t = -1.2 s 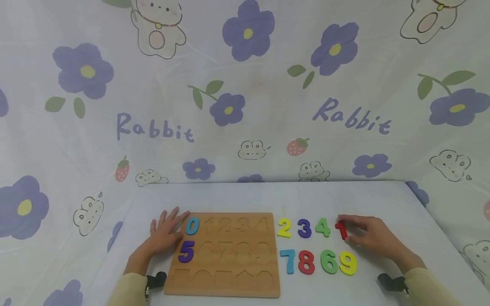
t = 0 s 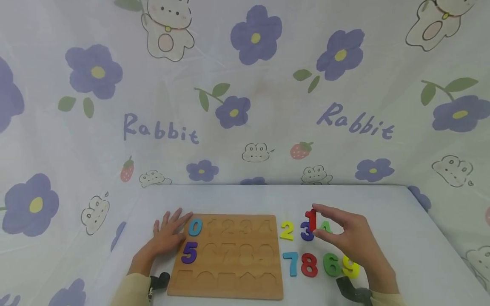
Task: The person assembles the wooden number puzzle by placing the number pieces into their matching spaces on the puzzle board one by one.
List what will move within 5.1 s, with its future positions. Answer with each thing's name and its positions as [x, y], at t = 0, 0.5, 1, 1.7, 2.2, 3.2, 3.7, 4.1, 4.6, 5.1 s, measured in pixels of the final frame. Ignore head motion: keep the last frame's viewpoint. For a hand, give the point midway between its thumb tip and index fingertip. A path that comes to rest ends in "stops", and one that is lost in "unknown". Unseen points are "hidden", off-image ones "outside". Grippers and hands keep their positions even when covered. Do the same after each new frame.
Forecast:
red number 1 piece: [312, 219] [287, 207] [257, 200] [226, 206] [217, 217] [213, 227] stops
right hand: [311, 212] [288, 201] [261, 194] [231, 201] [223, 209] [217, 220] [221, 221] [252, 234] [301, 250] [334, 255]

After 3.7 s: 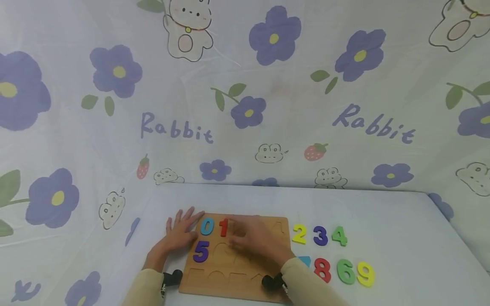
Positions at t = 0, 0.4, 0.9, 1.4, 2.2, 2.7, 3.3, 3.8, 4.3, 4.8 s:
yellow number 9 piece: [366, 274] [366, 274] [366, 274] [366, 274] [366, 273] [366, 272] [343, 257] [312, 245] [289, 245] [281, 254]
right hand: [233, 221] [264, 236] [314, 254] [348, 261] [357, 263] [358, 262] [338, 249] [309, 236] [290, 237] [280, 244]

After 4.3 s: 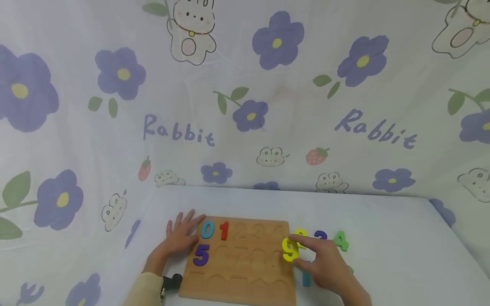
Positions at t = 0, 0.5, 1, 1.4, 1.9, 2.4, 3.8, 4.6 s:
yellow number 9 piece: [290, 249] [282, 258] [279, 260] stops
right hand: [291, 240] [281, 248] [278, 251] [278, 252] [290, 251] [315, 262] [338, 265] [337, 256]

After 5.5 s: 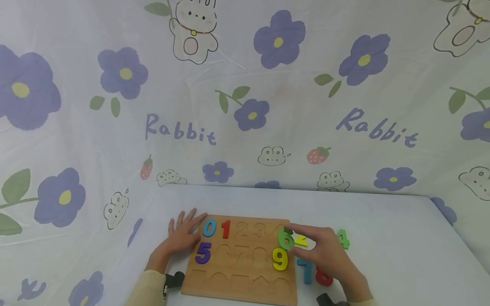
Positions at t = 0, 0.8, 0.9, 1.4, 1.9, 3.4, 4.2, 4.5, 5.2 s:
green number 6 piece: [286, 238] [236, 237] [232, 240] [224, 251] [222, 254] stops
right hand: [286, 229] [240, 228] [235, 231] [228, 241] [225, 244] [274, 250] [320, 260] stops

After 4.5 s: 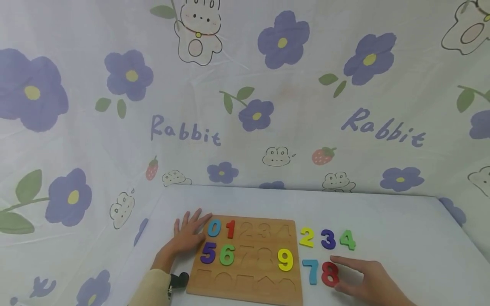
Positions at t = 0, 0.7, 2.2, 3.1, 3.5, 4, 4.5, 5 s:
red number 8 piece: [330, 274] [330, 274] [306, 253] [276, 253] [269, 256] [265, 258] stops
right hand: [325, 262] [325, 265] [304, 244] [276, 242] [269, 245] [264, 247] [263, 249] [273, 245]

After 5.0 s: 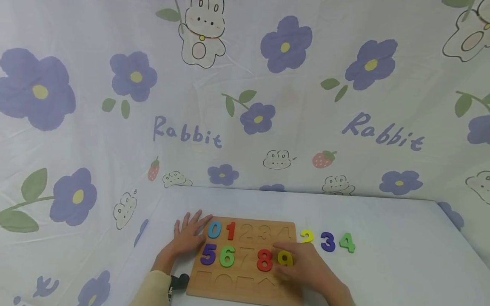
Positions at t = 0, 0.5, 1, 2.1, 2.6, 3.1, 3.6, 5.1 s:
light blue number 7 piece: [313, 270] [313, 270] [313, 270] [305, 263] [275, 248] [256, 249] [249, 255] [247, 257]
right hand: [273, 247] [295, 252] [307, 261] [300, 253] [273, 239] [255, 239] [248, 244] [271, 241]

